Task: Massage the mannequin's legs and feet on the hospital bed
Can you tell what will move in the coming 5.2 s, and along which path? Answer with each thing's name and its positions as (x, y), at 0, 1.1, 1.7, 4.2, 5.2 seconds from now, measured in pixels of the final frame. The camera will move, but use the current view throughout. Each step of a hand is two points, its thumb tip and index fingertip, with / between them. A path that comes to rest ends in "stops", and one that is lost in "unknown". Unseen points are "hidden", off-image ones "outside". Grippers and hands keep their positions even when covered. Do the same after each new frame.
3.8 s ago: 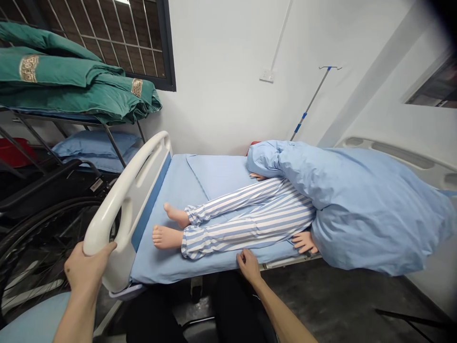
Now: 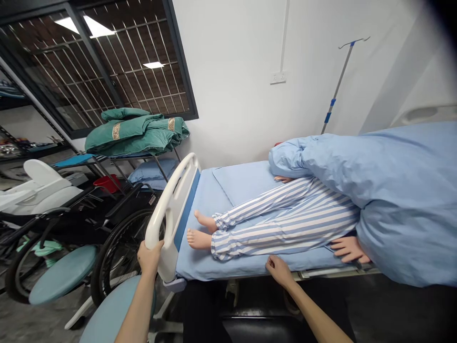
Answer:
left hand: (162, 241)/(152, 241) (176, 235)/(164, 231) (218, 219)/(222, 225) (228, 220)/(231, 221) (235, 218)/(238, 225)
right hand: (269, 263)/(270, 267) (214, 224)/(215, 231) (222, 217)/(219, 225) (231, 216)/(229, 225) (239, 212)/(238, 221)

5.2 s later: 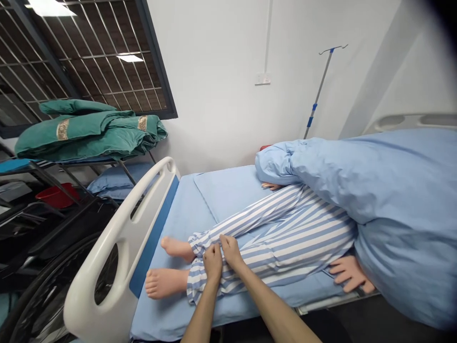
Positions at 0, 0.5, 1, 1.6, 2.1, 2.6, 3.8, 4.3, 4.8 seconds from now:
left hand: (217, 245)/(221, 253) (219, 238)/(223, 245) (217, 242)/(222, 247) (219, 240)/(224, 247) (222, 242)/(227, 247) (230, 238)/(234, 245) (231, 239)/(237, 245) (234, 232)/(238, 241) (235, 238)/(239, 245)
right hand: (222, 236)/(221, 249) (224, 237)/(220, 247) (219, 236)/(217, 248) (224, 236)/(220, 247) (226, 240)/(224, 249) (233, 233)/(230, 245) (233, 234)/(235, 245) (238, 233)/(235, 243) (238, 235)/(236, 244)

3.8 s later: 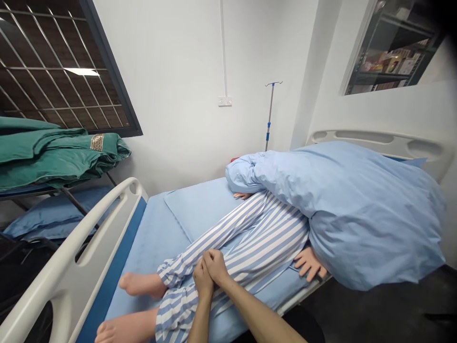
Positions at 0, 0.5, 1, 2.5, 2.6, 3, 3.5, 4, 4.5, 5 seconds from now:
right hand: (205, 252)/(207, 263) (210, 249)/(208, 261) (210, 251)/(209, 262) (218, 244)/(213, 255) (218, 244)/(213, 255) (216, 244)/(212, 256) (222, 242)/(217, 254) (218, 243)/(214, 252) (222, 243)/(217, 254) (220, 247)/(218, 256)

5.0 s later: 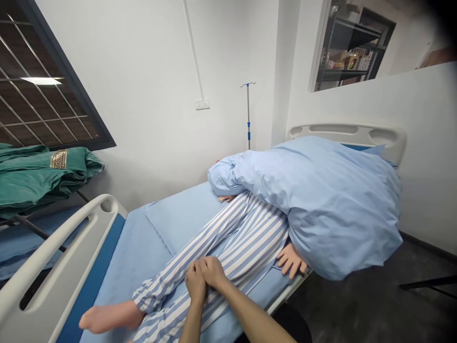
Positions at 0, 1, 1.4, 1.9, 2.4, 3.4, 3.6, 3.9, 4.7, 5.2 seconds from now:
mannequin's left leg in striped pajamas: (210, 284) (213, 279) (213, 279) (212, 284) (203, 302) (199, 305) (191, 309) (197, 304) (199, 303) (202, 297)
left hand: (198, 264)/(202, 269) (208, 257)/(212, 265) (209, 253)/(213, 261) (203, 259)/(210, 266) (151, 299)/(153, 310) (151, 301)/(157, 304) outside/(111, 329) (127, 313)/(137, 312) (147, 316)/(153, 310) (145, 301)/(152, 307)
right hand: (200, 260)/(199, 270) (212, 247)/(212, 259) (213, 248)/(211, 259) (207, 252)/(208, 263) (207, 255)/(213, 265) (153, 305)/(154, 316) (133, 314)/(132, 324) (145, 300)/(141, 316) (149, 296)/(146, 309) (154, 297)/(153, 307)

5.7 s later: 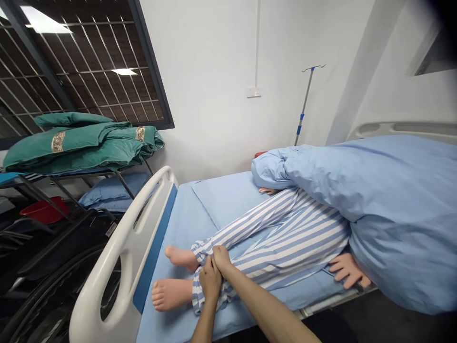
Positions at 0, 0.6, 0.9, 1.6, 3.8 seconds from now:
left hand: (213, 259)/(217, 263) (211, 254)/(216, 261) (215, 256)/(219, 261) (217, 253)/(220, 260) (220, 252)/(223, 250)

